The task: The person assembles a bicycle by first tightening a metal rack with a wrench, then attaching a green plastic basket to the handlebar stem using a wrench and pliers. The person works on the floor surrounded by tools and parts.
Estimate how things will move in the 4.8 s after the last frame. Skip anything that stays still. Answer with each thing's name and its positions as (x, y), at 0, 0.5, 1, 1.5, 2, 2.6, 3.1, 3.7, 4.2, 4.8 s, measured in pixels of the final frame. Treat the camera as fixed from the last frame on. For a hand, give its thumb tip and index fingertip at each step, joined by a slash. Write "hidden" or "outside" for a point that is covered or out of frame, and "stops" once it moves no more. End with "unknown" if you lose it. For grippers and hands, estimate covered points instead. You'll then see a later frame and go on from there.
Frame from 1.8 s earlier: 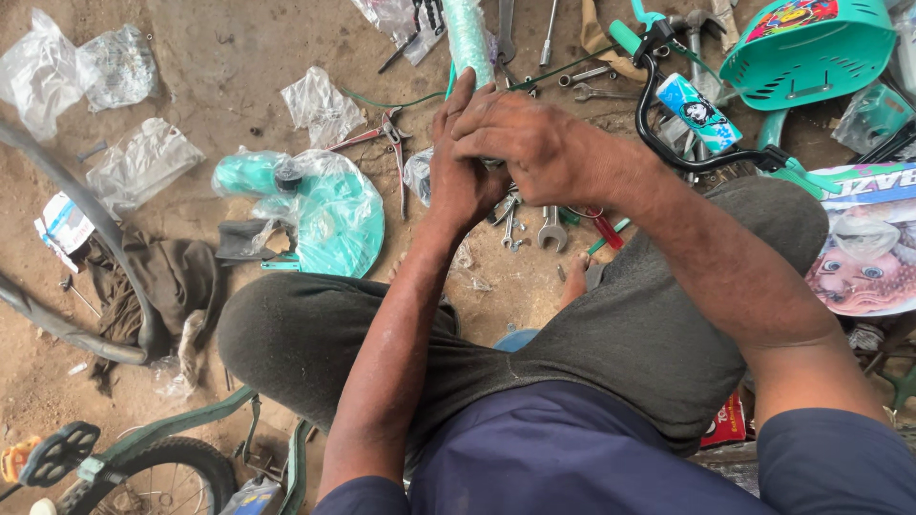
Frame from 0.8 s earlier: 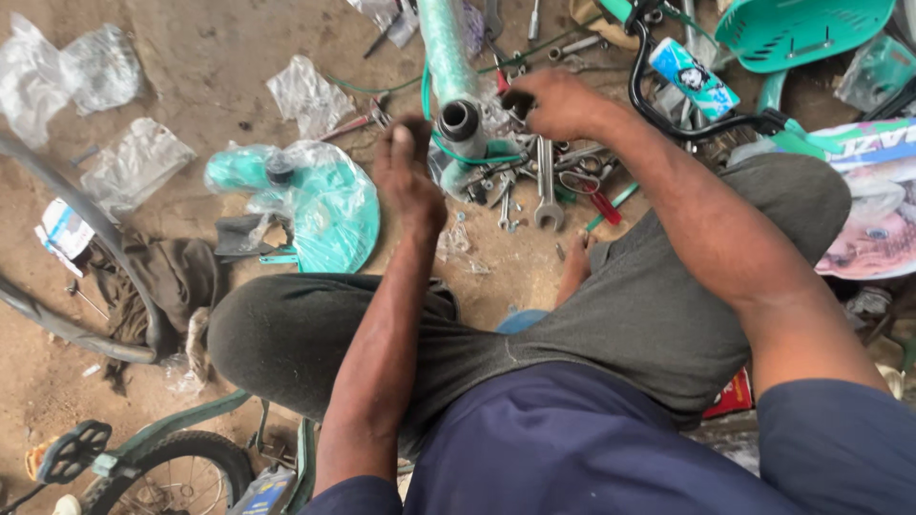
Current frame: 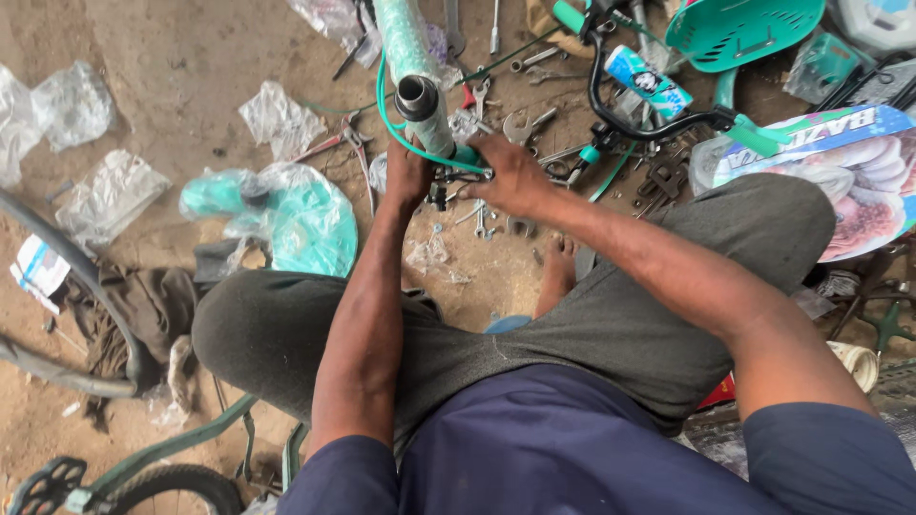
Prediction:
teal plastic bicycle basket: (744, 29) (744, 29) (744, 29) (744, 29) (744, 29) (744, 29) (722, 23) outside (609, 159) (509, 221)
teal bicycle frame with fork: (406, 46) (418, 53) (427, 73) (424, 69) (418, 65) (410, 61) (419, 69) (419, 69) (419, 69) (406, 78)
left hand: (420, 133)/(432, 141) (426, 130)/(435, 141) (412, 128)/(410, 123) (462, 118)/(415, 83) (468, 117)/(430, 95) (461, 125)/(418, 84) (426, 98)/(404, 64) (372, 108)/(374, 88) (391, 117)/(413, 99) (410, 109)/(433, 112)
right hand: (464, 194)/(469, 138) (470, 186)/(472, 134) (468, 197)/(469, 149) (471, 190)/(457, 152) (469, 192)/(457, 152) (508, 165)/(488, 130) outside outside (736, 184)/(708, 159) (601, 310)/(557, 286)

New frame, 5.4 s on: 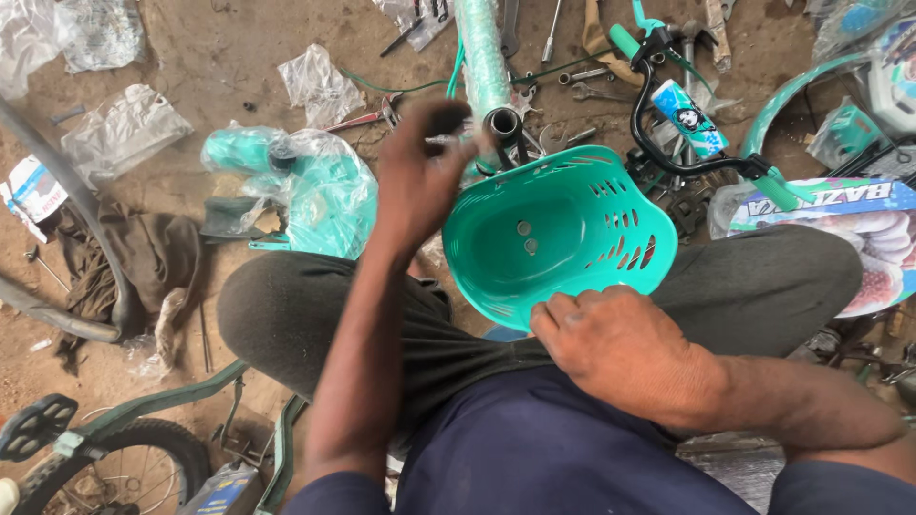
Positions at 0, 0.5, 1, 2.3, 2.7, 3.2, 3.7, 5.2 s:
teal plastic bicycle basket: (558, 236) (544, 253) (649, 288) (767, 323) (776, 326) (813, 323) (793, 317) (660, 272)
black headset locknut: hidden (588, 66) (487, 131) hidden hidden hidden hidden (497, 127)
left hand: (488, 155)/(468, 114) (482, 195)/(503, 158) (477, 198)/(497, 173) (480, 197)/(496, 176) (480, 198)/(496, 176) (479, 197)/(498, 171) (480, 198)/(494, 172) (484, 199)/(502, 172)
right hand: (570, 339)/(562, 322) (599, 56)/(580, 42) (493, 162)/(465, 123) (502, 149)/(473, 127) (491, 151)/(480, 132) (485, 154)/(482, 130) (490, 151)/(476, 128) (509, 150)/(486, 92)

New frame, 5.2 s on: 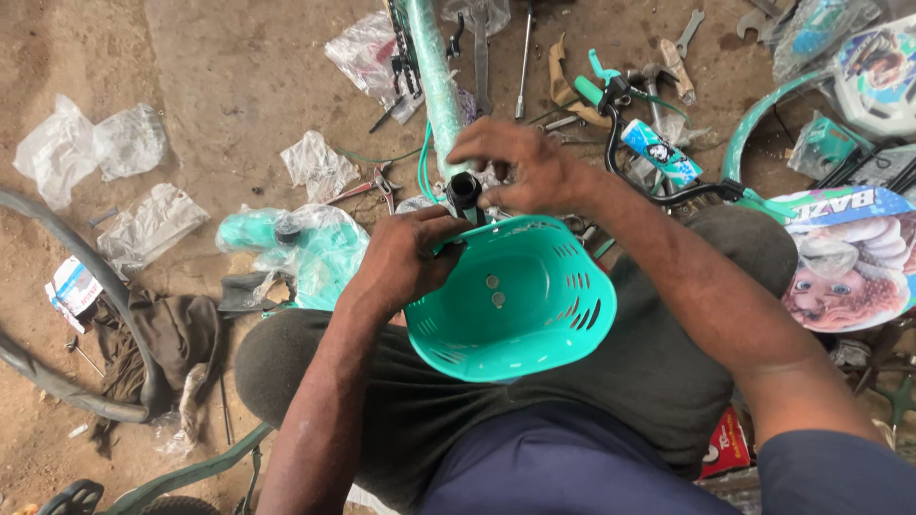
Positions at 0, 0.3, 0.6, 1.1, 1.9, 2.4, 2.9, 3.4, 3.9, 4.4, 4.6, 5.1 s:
teal plastic bicycle basket: (511, 298) (510, 295) (506, 297) (505, 295) (494, 299) stops
left hand: (459, 251)/(472, 225) (458, 252)/(471, 226) (456, 251)/(468, 228) (459, 250)/(461, 227) (459, 246)/(453, 220) (463, 249)/(447, 230) (463, 252)/(444, 234) (464, 255)/(453, 233) (465, 253)/(445, 238) (465, 254)/(452, 233) (467, 251)/(450, 232) (465, 252)/(458, 225)
right hand: (478, 204)/(450, 157) (470, 207)/(450, 164) (459, 208)/(441, 177) (464, 202)/(449, 193) (462, 208)/(440, 174) (477, 147)/(464, 120) (493, 163)/(472, 130) (491, 174)/(470, 138) (499, 166)/(480, 135) (472, 206)/(461, 162) (465, 209)/(450, 171) (458, 210)/(457, 168)

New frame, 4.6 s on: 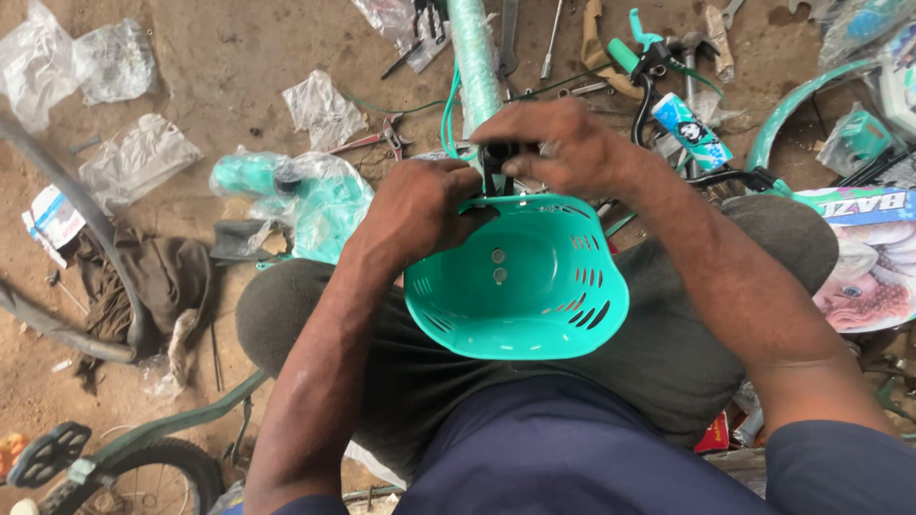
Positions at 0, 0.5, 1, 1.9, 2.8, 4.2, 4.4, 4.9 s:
left hand: (491, 220)/(475, 198) (490, 221)/(484, 192) (487, 224)/(480, 195) (485, 225)/(478, 198) (483, 223)/(482, 186) (480, 210)/(450, 202) (481, 213)/(456, 204) (483, 220)/(461, 207)
right hand: (494, 174)/(480, 131) (486, 175)/(488, 128) (489, 174)/(481, 127) (488, 174)/(480, 130) (483, 173)/(477, 128) (459, 165)/(465, 144) (465, 173)/(483, 147) (463, 168)/(488, 144)

